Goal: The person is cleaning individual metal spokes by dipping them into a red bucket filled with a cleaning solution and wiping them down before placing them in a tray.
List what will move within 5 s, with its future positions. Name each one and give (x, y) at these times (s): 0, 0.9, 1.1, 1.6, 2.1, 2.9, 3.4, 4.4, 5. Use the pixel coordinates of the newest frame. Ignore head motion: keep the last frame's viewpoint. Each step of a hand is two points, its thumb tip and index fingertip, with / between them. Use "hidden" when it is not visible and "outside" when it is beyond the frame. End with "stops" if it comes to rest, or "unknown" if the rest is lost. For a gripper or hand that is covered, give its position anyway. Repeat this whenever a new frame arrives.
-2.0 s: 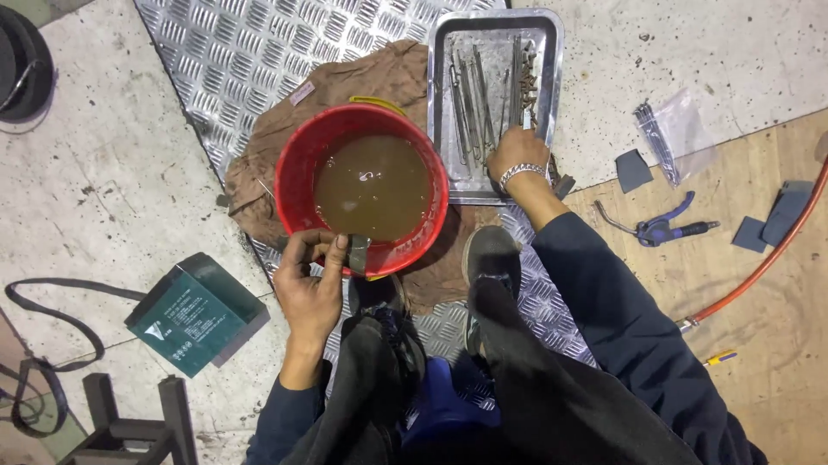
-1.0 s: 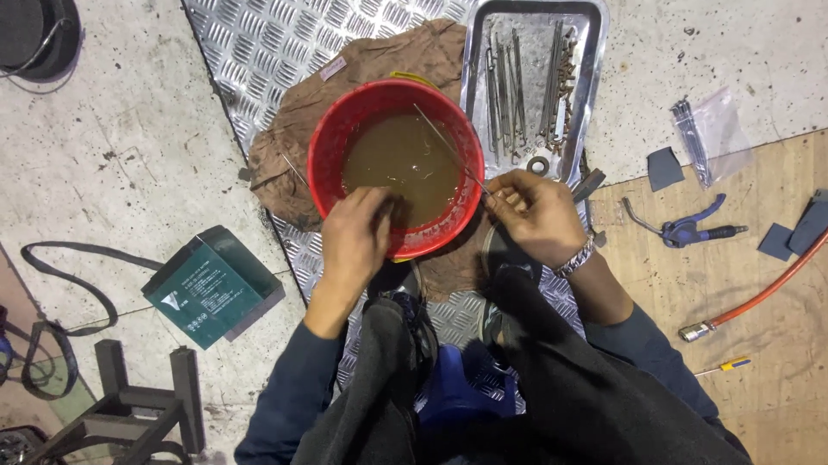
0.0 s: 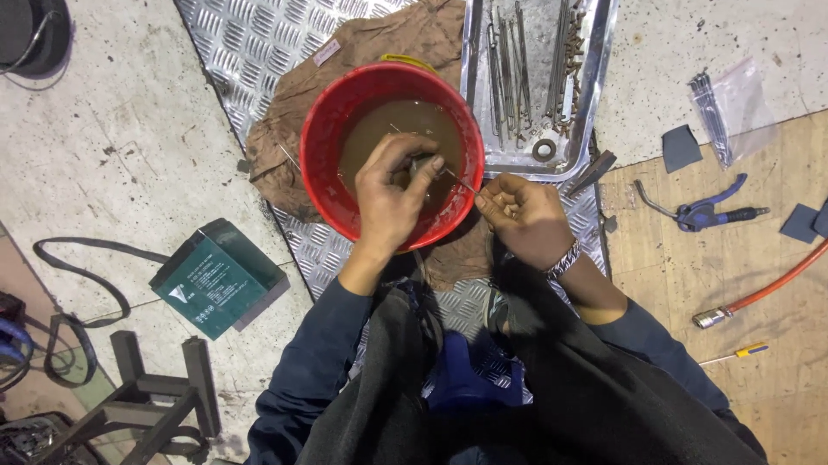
small folded piece of dark grey sandpaper: (420, 165) (458, 194) (472, 178) (444, 179) (435, 169) (459, 187) (443, 169) (455, 187) (434, 160)
thin metal spoke: (437, 163) (445, 154) (455, 150) (441, 148) (442, 154) (441, 151) (444, 151) (435, 159) (439, 151)
left hand: (443, 162)/(435, 147) (475, 180)/(466, 178) (483, 170)/(475, 167) (461, 161)/(450, 169) (449, 144)/(437, 160) (476, 171)/(465, 180) (455, 148)/(447, 165) (467, 169)/(454, 183) (435, 141)/(430, 153)

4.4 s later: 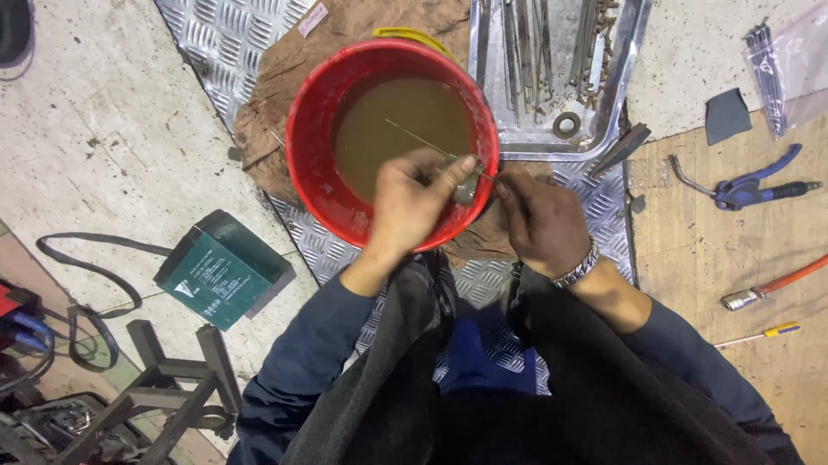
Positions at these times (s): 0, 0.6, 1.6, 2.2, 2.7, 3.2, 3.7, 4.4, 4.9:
small folded piece of dark grey sandpaper: (464, 183) (439, 153) (454, 171) (389, 149) (453, 176) (444, 175) (438, 173) (446, 188) (448, 188)
thin metal spoke: (440, 150) (444, 141) (442, 142) (432, 146) (456, 136) (445, 152) (456, 166) (453, 162) (441, 152)
left hand: (478, 164)/(463, 177) (440, 132)/(434, 144) (469, 153)/(453, 162) (404, 148)/(394, 150) (477, 161)/(461, 160) (464, 168)/(443, 152) (452, 155)/(438, 153) (459, 167)/(454, 172) (460, 166)/(450, 173)
right hand: (504, 192)/(495, 188) (501, 189)/(492, 187) (492, 190)/(491, 187) (480, 180)/(477, 172) (502, 192)/(494, 194) (493, 195)/(485, 202) (499, 198)/(498, 210) (492, 199)/(489, 204) (488, 194)/(482, 202)

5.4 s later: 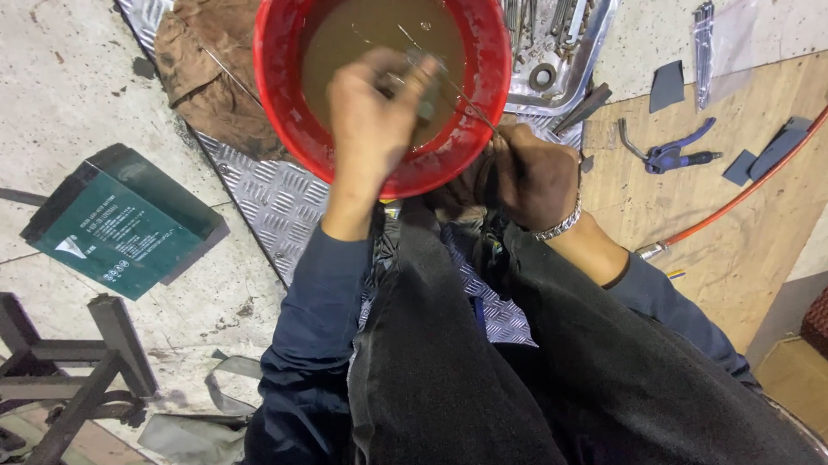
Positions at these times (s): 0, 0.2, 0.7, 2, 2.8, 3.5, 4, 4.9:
small folded piece of dark grey sandpaper: (424, 88) (441, 102) (437, 95) (475, 118) (469, 112) (470, 112) (454, 100) (477, 111)
left hand: (441, 68)/(433, 82) (451, 76)/(442, 100) (448, 66)/(433, 77) (495, 102)/(472, 106) (489, 84)/(479, 111) (490, 102)/(466, 101) (472, 74)/(448, 90) (500, 110)/(475, 103)

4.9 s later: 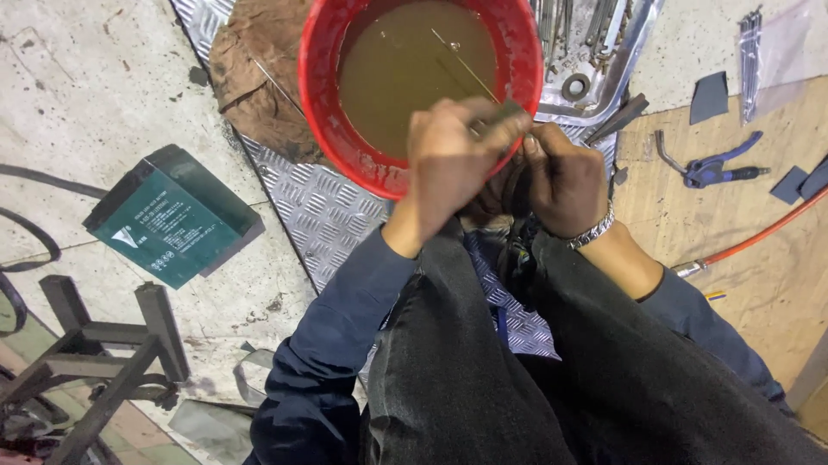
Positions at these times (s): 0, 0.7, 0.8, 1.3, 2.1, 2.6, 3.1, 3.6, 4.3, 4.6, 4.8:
small folded piece of dark grey sandpaper: (505, 119) (509, 119) (497, 116) (449, 79) (433, 66) (457, 79) (473, 94) (488, 108) (482, 118) (466, 102) (473, 111)
thin metal spoke: (479, 81) (481, 79) (480, 79) (477, 87) (478, 90) (479, 87) (480, 84) (481, 96) (486, 95) (482, 87) (489, 104)
left hand: (527, 117)/(503, 111) (529, 120)/(510, 123) (516, 100)/(492, 103) (457, 51)/(434, 90) (438, 36)/(422, 74) (465, 55)/(444, 97) (373, 76)/(376, 82) (515, 101)/(496, 92) (512, 107)/(487, 113) (489, 78)/(473, 96) (491, 92)/(476, 94)
right hand: (529, 142)/(525, 137) (530, 138)/(523, 137) (529, 141)/(525, 144) (527, 142)/(522, 143) (529, 141)/(525, 141) (528, 140)/(526, 145) (530, 141)/(525, 139) (525, 141)/(531, 148) (530, 137)/(527, 149) (533, 137)/(526, 146) (540, 157)/(520, 154)

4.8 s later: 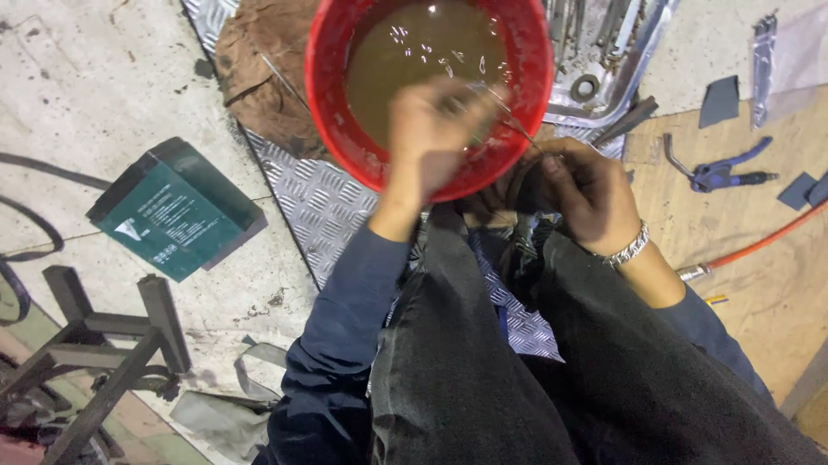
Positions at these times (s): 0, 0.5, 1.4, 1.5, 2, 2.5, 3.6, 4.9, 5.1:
small folded piece of dark grey sandpaper: (481, 111) (470, 88) (503, 135) (473, 104) (464, 99) (490, 125) (489, 126) (496, 121) (500, 117)
left hand: (502, 93)/(485, 93) (489, 62)/(469, 79) (529, 117)/(504, 116) (497, 68)/(470, 110) (486, 66)/(460, 106) (507, 108)/(486, 124) (513, 96)/(490, 133) (526, 107)/(501, 111) (532, 102)/(502, 105)
right hand: (549, 159)/(528, 155) (539, 160)/(527, 160) (533, 163)/(538, 165) (534, 160)/(538, 159) (548, 158)/(543, 174) (545, 157)/(540, 158) (533, 144)/(536, 154) (541, 149)/(538, 145) (539, 145)/(538, 144)

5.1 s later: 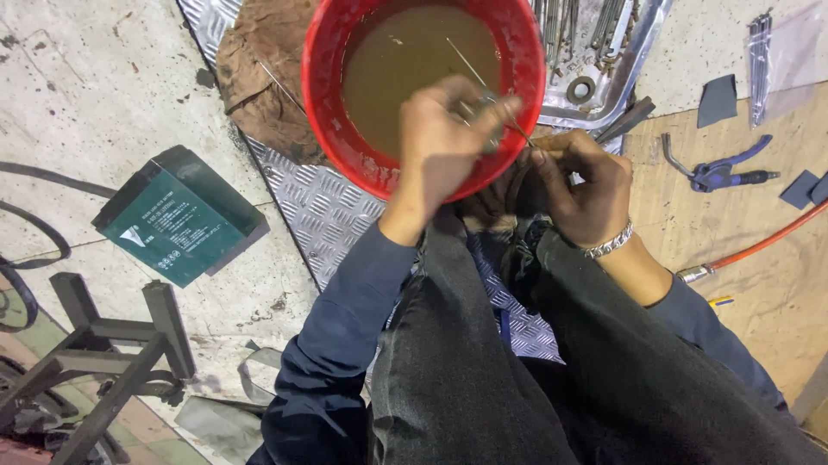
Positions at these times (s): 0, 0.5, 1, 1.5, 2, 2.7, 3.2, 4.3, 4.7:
small folded piece of dark grey sandpaper: (493, 121) (504, 137) (479, 110) (500, 126) (492, 119) (487, 121) (486, 115) (403, 55) (387, 66)
thin metal spoke: (490, 92) (489, 94) (487, 92) (491, 88) (491, 90) (485, 89) (487, 89) (471, 92) (482, 89)
left hand: (523, 106)/(495, 109) (534, 129)/(513, 127) (501, 82)/(464, 119) (525, 101)/(494, 118) (518, 91)/(493, 125) (513, 93)/(486, 121) (514, 92)/(484, 106) (420, 51)/(393, 54) (401, 59)/(386, 70)
right hand: (533, 148)/(532, 147) (533, 148)/(529, 147) (530, 152)/(531, 157) (532, 154)/(530, 153) (536, 151)/(532, 153) (529, 151)/(530, 149) (531, 149)/(529, 149) (536, 145)/(536, 147) (450, 101)/(460, 107)

